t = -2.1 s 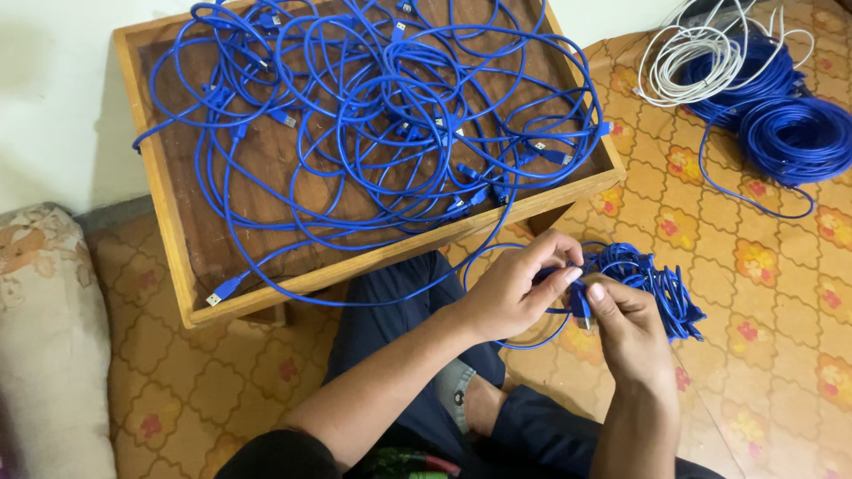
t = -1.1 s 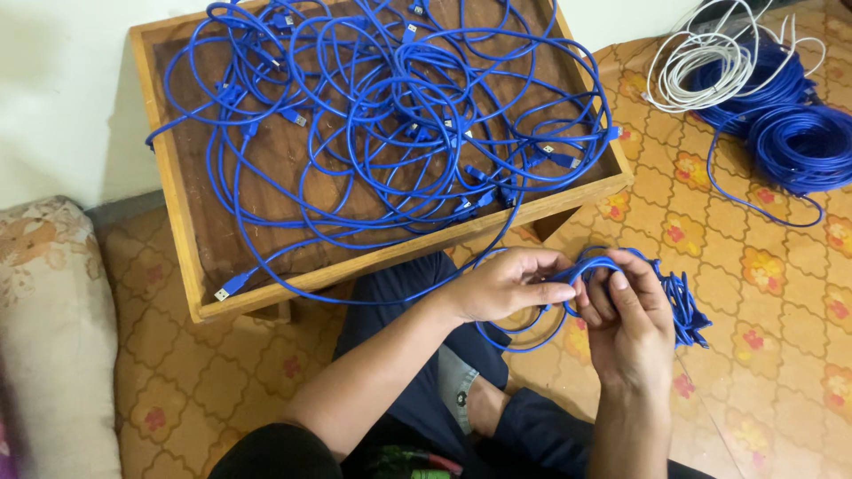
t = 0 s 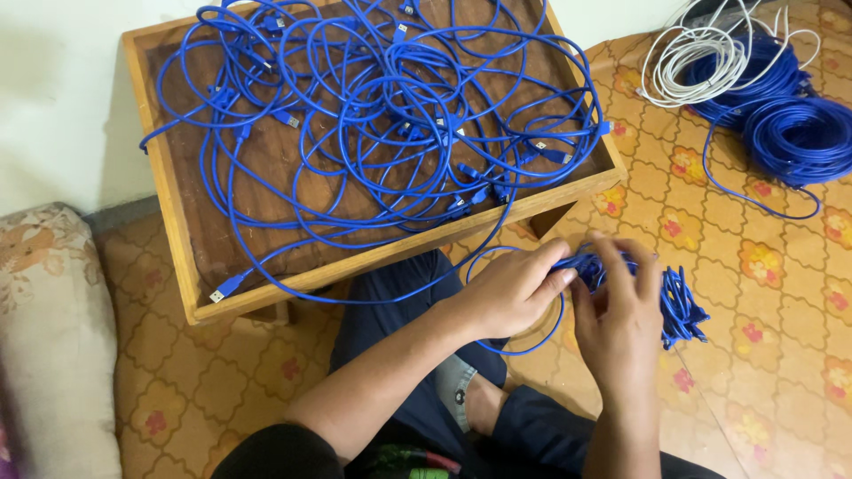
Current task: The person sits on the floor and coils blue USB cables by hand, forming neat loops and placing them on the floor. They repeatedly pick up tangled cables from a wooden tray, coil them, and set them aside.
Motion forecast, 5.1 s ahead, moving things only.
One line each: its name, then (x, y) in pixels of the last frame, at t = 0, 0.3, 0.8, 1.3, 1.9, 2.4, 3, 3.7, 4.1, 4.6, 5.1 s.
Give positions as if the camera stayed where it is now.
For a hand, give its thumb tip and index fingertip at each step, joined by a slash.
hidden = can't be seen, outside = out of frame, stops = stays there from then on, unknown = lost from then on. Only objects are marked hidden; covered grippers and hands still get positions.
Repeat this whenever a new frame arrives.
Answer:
blue USB cable: (575, 270) (572, 273) (568, 286) (565, 289) (574, 284) (565, 283) (581, 276) (567, 286) (564, 285) (582, 266) (566, 277)
left hand: (575, 275)/(565, 260) (574, 290)/(570, 278) (558, 281)/(570, 311) (570, 284)/(570, 310) (565, 275)/(599, 321) (563, 269)/(564, 302) (583, 305)/(582, 312) (571, 258)/(544, 299) (576, 274)/(565, 297) (563, 259)/(566, 293) (576, 273)/(569, 292)
right hand: (575, 281)/(595, 242) (599, 269)/(601, 256) (599, 269)/(597, 256) (584, 278)/(581, 260) (594, 271)/(581, 272) (579, 275)/(588, 238) (597, 267)/(588, 277) (564, 288)/(571, 249) (572, 278)/(580, 263) (582, 262)/(575, 269) (573, 275)/(571, 255)

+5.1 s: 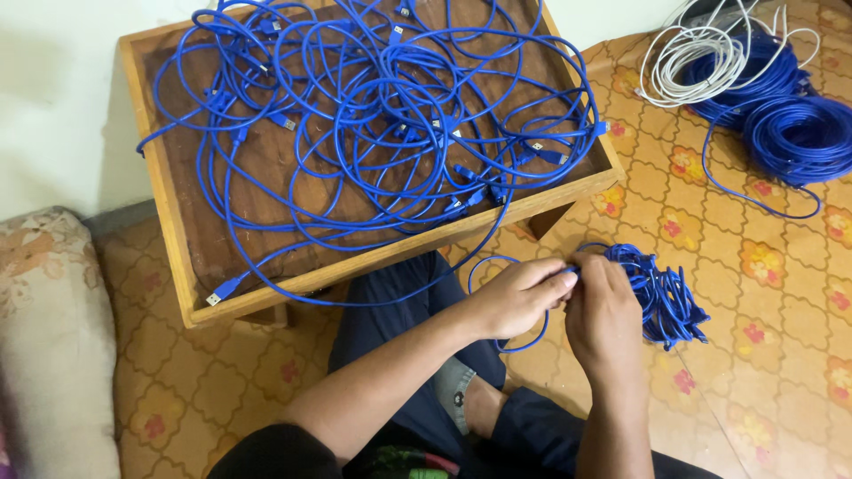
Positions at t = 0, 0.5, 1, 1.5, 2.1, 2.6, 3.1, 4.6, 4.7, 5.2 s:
blue USB cable: (566, 279) (569, 275) (568, 271) (557, 285) (582, 286) (568, 279) (567, 282) (552, 260) (548, 263) (575, 278)
left hand: (577, 276)/(569, 295) (559, 291)/(555, 293) (553, 259)/(539, 298) (558, 264)/(539, 307) (582, 308)/(588, 305) (563, 293)/(569, 292) (562, 288)/(560, 295) (547, 274)/(546, 276) (543, 274)/(539, 272) (560, 276)/(557, 298)
right hand: (574, 278)/(572, 257) (593, 270)/(587, 263) (572, 267)/(574, 263) (562, 279)/(565, 250) (594, 268)/(592, 272) (574, 269)/(571, 264) (570, 275)/(580, 248) (560, 259)/(565, 237) (554, 272)/(555, 239) (595, 266)/(593, 257)

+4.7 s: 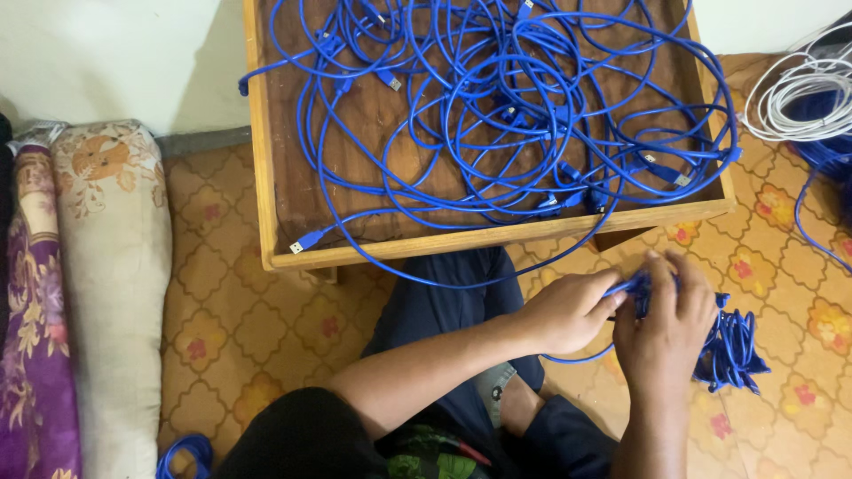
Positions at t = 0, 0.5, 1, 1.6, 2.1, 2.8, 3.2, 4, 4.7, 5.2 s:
blue USB cable: (631, 289) (651, 309) (635, 292) (634, 299) (614, 303) (625, 311) (636, 304) (635, 314) (614, 305) (629, 318)
left hand: (622, 298)/(614, 295) (642, 305)/(627, 326) (624, 305)/(624, 299) (627, 305)/(623, 305) (616, 311)/(620, 292) (620, 313)/(612, 332) (637, 328)/(640, 309) (644, 349)/(633, 335) (638, 311)/(604, 323) (632, 288)/(609, 313)
right hand: (638, 300)/(651, 266) (673, 301)/(674, 291) (633, 289)/(645, 269) (643, 295)/(645, 279) (623, 303)/(627, 275) (643, 306)/(637, 280) (644, 303)/(645, 283) (637, 292)/(636, 284) (621, 304)/(619, 283) (638, 300)/(636, 288)

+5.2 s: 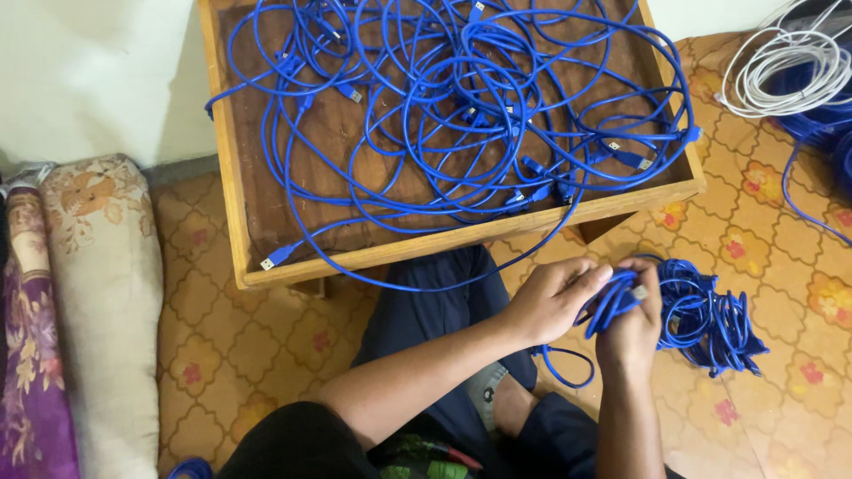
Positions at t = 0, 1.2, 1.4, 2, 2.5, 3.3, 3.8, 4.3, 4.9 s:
blue USB cable: (612, 301) (631, 300) (624, 290) (631, 289) (615, 281) (616, 290) (627, 290) (617, 288) (634, 296)
left hand: (610, 270)/(591, 298) (625, 329)/(613, 302) (614, 314)/(601, 305) (630, 318)/(612, 316) (614, 294)/(612, 297) (598, 272)/(607, 315) (614, 306)/(608, 330) (613, 315)/(599, 327) (622, 325)/(620, 318)
right hand: (623, 283)/(620, 271) (628, 277)/(629, 274) (617, 273)/(621, 259) (641, 277)/(647, 265) (610, 285)/(633, 252) (631, 288)/(627, 270) (636, 275)/(634, 270) (618, 272)/(624, 260) (651, 271)/(653, 275)

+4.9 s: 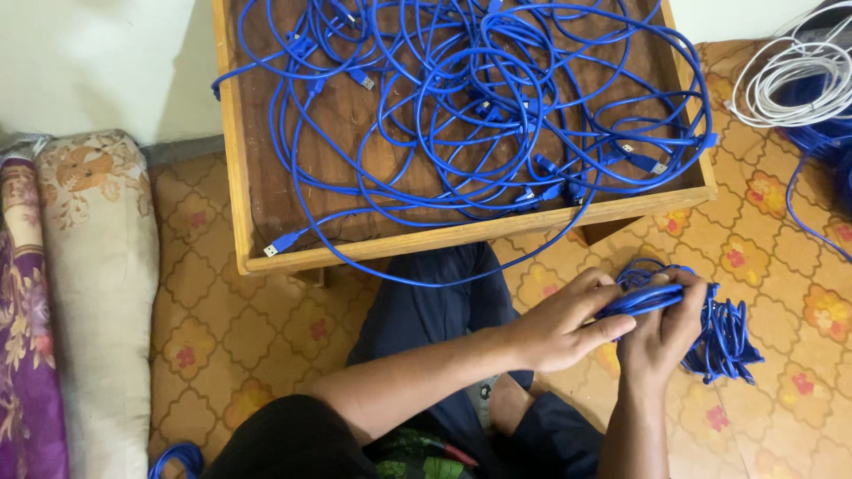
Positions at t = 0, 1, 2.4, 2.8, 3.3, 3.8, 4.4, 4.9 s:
blue USB cable: (642, 301) (607, 286) (610, 285) (596, 271) (611, 296) (627, 287) (603, 272) (580, 277)
left hand: (629, 329)/(626, 322) (616, 299)/(609, 304) (605, 304)/(608, 268) (599, 254)/(605, 245) (613, 286)/(605, 268) (588, 289)/(574, 283) (589, 282)/(582, 278) (569, 269)/(546, 253)
right hand: (659, 277)/(661, 281) (615, 295)/(638, 251) (602, 280)/(594, 271) (613, 304)/(652, 244) (623, 288)/(623, 277) (658, 283)/(665, 275) (618, 276)/(629, 272) (597, 280)/(604, 280)

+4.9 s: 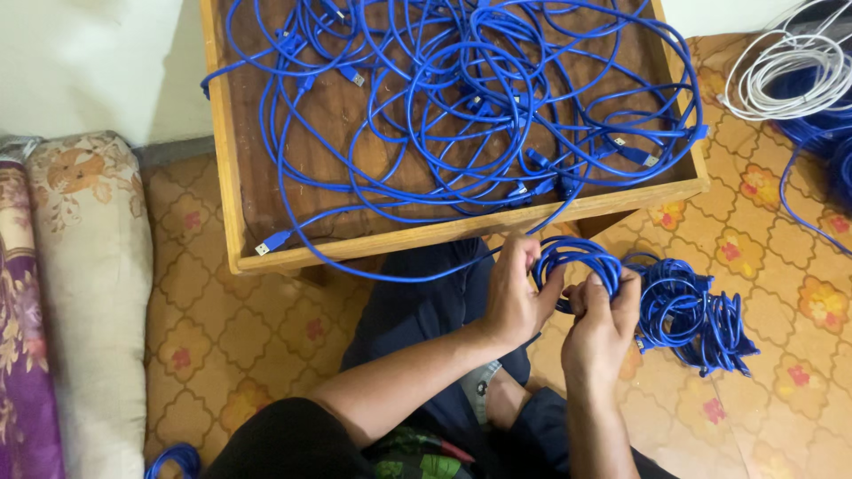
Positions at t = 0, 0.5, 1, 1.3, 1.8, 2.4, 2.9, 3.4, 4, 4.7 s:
blue USB cable: (576, 273) (606, 287) (611, 288) (606, 303) (610, 294) (602, 295) (675, 287) (666, 303) (674, 318) (674, 318)
left hand: (565, 264)/(542, 249) (591, 284)/(561, 238) (596, 285)/(596, 268) (604, 307)/(593, 303) (606, 305)/(588, 294) (596, 270)/(584, 270) (605, 295)/(599, 265) (553, 260)/(559, 233) (561, 254)/(563, 237) (545, 253)/(536, 212)
right hand: (594, 275)/(601, 275) (629, 286)/(634, 278) (629, 284)/(635, 278) (635, 290)/(638, 279) (625, 287)/(637, 260) (626, 273)/(612, 259) (690, 280)/(704, 263) (675, 308)/(688, 297) (630, 243)/(638, 224) (559, 207)/(560, 180)

